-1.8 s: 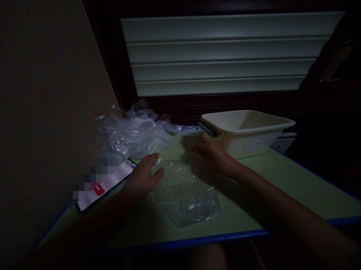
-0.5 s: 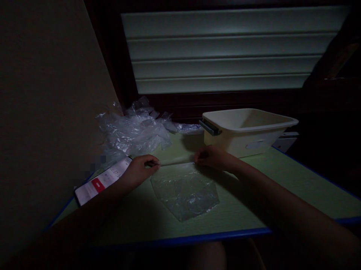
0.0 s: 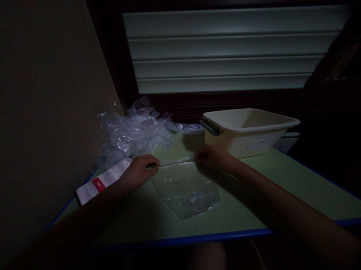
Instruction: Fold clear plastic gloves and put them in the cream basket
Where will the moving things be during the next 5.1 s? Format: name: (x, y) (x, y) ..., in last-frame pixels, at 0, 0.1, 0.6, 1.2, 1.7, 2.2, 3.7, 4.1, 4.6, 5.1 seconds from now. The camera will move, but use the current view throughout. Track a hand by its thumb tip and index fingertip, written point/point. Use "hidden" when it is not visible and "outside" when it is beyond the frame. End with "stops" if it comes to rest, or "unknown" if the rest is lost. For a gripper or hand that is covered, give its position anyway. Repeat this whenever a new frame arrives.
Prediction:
clear plastic glove: (185, 188) (185, 188) (185, 188) (185, 189) (182, 191) (187, 190) (185, 180) (186, 181) (186, 184) (185, 187)
left hand: (160, 167)/(160, 169) (159, 167)/(160, 168) (156, 167)/(160, 171) (153, 173)/(168, 171) (150, 175)/(166, 175) (150, 174)/(160, 177) (165, 167)/(162, 172) (163, 171)/(162, 171) (162, 172)/(163, 175) (163, 174)/(164, 178)
right hand: (199, 161)/(196, 162) (199, 161)/(196, 161) (202, 159)/(196, 162) (201, 163)/(193, 164) (181, 175)/(171, 174) (214, 171)/(208, 178) (199, 160)/(196, 152) (200, 166)/(198, 163) (202, 166)/(199, 167) (192, 163)/(182, 159)

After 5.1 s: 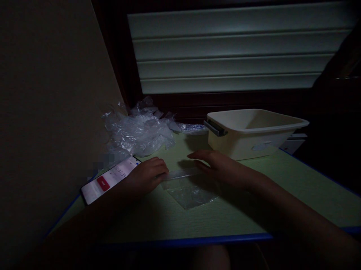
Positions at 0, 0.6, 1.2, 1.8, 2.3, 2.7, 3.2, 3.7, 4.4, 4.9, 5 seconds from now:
clear plastic glove: (188, 187) (181, 189) (184, 185) (192, 186) stops
left hand: (167, 174)/(168, 178) (160, 178)/(171, 180) (157, 187)/(165, 190) (160, 186)/(164, 193) (165, 182)/(167, 188) (173, 187)/(180, 187) (175, 189)/(182, 186) (175, 188)/(182, 187) (176, 188)/(182, 188) (174, 180)/(176, 166) (173, 180)/(176, 168)
right hand: (196, 164)/(186, 159) (191, 223)/(180, 180) (169, 214)/(167, 179) (224, 181)/(211, 169) (207, 176)/(201, 165) (216, 198)/(218, 190) (207, 186)/(208, 187) (211, 176)/(206, 178) (209, 167)/(205, 166) (206, 177)/(203, 168) (207, 178)/(202, 166)

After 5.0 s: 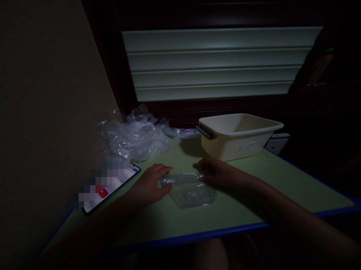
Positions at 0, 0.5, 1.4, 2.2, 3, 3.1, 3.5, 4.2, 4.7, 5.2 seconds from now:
clear plastic glove: (190, 188) (190, 186) (190, 185) (181, 188) (178, 188) (176, 189) (192, 186) (186, 181) stops
left hand: (170, 183)/(173, 171) (173, 183)/(172, 162) (171, 187)/(172, 181) (168, 185)/(172, 187) (167, 199)/(180, 204) (166, 200)/(180, 202) (163, 198)/(177, 204) (166, 196)/(185, 190) (169, 197)/(188, 192) (171, 189)/(184, 189)
right hand: (201, 179)/(197, 168) (200, 174)/(205, 173) (203, 178)/(204, 178) (183, 243)/(179, 191) (175, 213)/(181, 179) (169, 214)/(176, 181) (212, 209)/(209, 181) (194, 190)/(183, 187) (196, 194)/(186, 194) (195, 196)/(188, 196)

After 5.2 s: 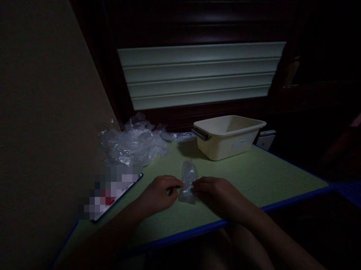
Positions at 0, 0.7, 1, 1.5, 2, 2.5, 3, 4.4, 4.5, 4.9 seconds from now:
left hand: (174, 190)/(186, 188) (182, 191)/(186, 189) (180, 189)/(186, 187) (184, 187)/(185, 177) (184, 186)/(186, 176) (184, 186)/(186, 181) (184, 190)/(186, 192) (184, 193)/(189, 185) (184, 193)/(189, 184) (179, 190)/(187, 182)
right hand: (197, 193)/(191, 194) (199, 189)/(194, 191) (194, 197)/(190, 193) (195, 189)/(194, 193) (195, 194)/(198, 186) (196, 196)/(190, 192) (194, 189)/(192, 193) (201, 184)/(191, 185) (199, 183)/(191, 185) (196, 180)/(194, 184)

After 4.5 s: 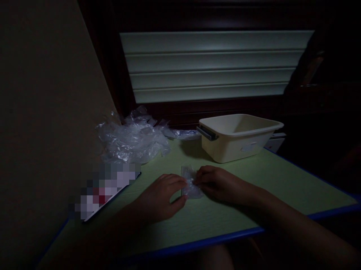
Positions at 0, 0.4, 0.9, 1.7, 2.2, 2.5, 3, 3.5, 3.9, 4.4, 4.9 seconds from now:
clear plastic glove: (191, 184) (189, 180) (186, 179) (184, 182) (181, 188) (181, 191) (183, 187) (187, 184) (184, 180) (187, 181) (193, 173)
left hand: (184, 197)/(191, 187) (179, 193)/(188, 185) (179, 187)/(185, 180) (178, 180)/(180, 178) (176, 181)/(177, 178) (178, 184)/(177, 186) (178, 184)/(176, 186) (186, 185)/(181, 173) (184, 180)/(180, 181) (183, 177)/(179, 184) (176, 175)/(178, 182)
right hand: (201, 187)/(192, 189) (199, 183)/(196, 187) (195, 192)/(193, 190) (191, 184)/(187, 180) (189, 187)/(190, 193) (185, 186)/(187, 185) (190, 187)/(184, 173) (189, 177)/(191, 180) (189, 177)/(187, 174) (189, 171)/(193, 184) (195, 164)/(194, 173)

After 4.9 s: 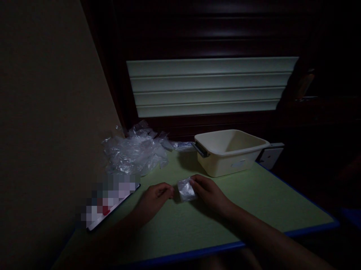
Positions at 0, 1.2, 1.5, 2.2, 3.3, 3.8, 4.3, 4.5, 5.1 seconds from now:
clear plastic glove: (186, 189) (227, 148) (227, 154) (223, 152) hidden hidden hidden hidden hidden
clear plastic glove: hidden hidden hidden hidden (146, 147) (164, 160) (166, 170) stops
left hand: (173, 189)/(174, 195) (184, 184)/(186, 175) (184, 185)/(186, 176) (185, 185)/(187, 176) (169, 192)/(170, 186) (161, 172)/(166, 174) (167, 175)/(167, 178) (164, 172)/(165, 176) (166, 176)/(164, 172)
right hand: (189, 181)/(188, 188) (222, 145)/(222, 145) (221, 148)/(220, 148) (221, 142)/(218, 144) (146, 154)/(146, 149) (177, 165)/(175, 167) (178, 179)/(178, 180) (181, 175)/(182, 170) (180, 174)/(180, 172)

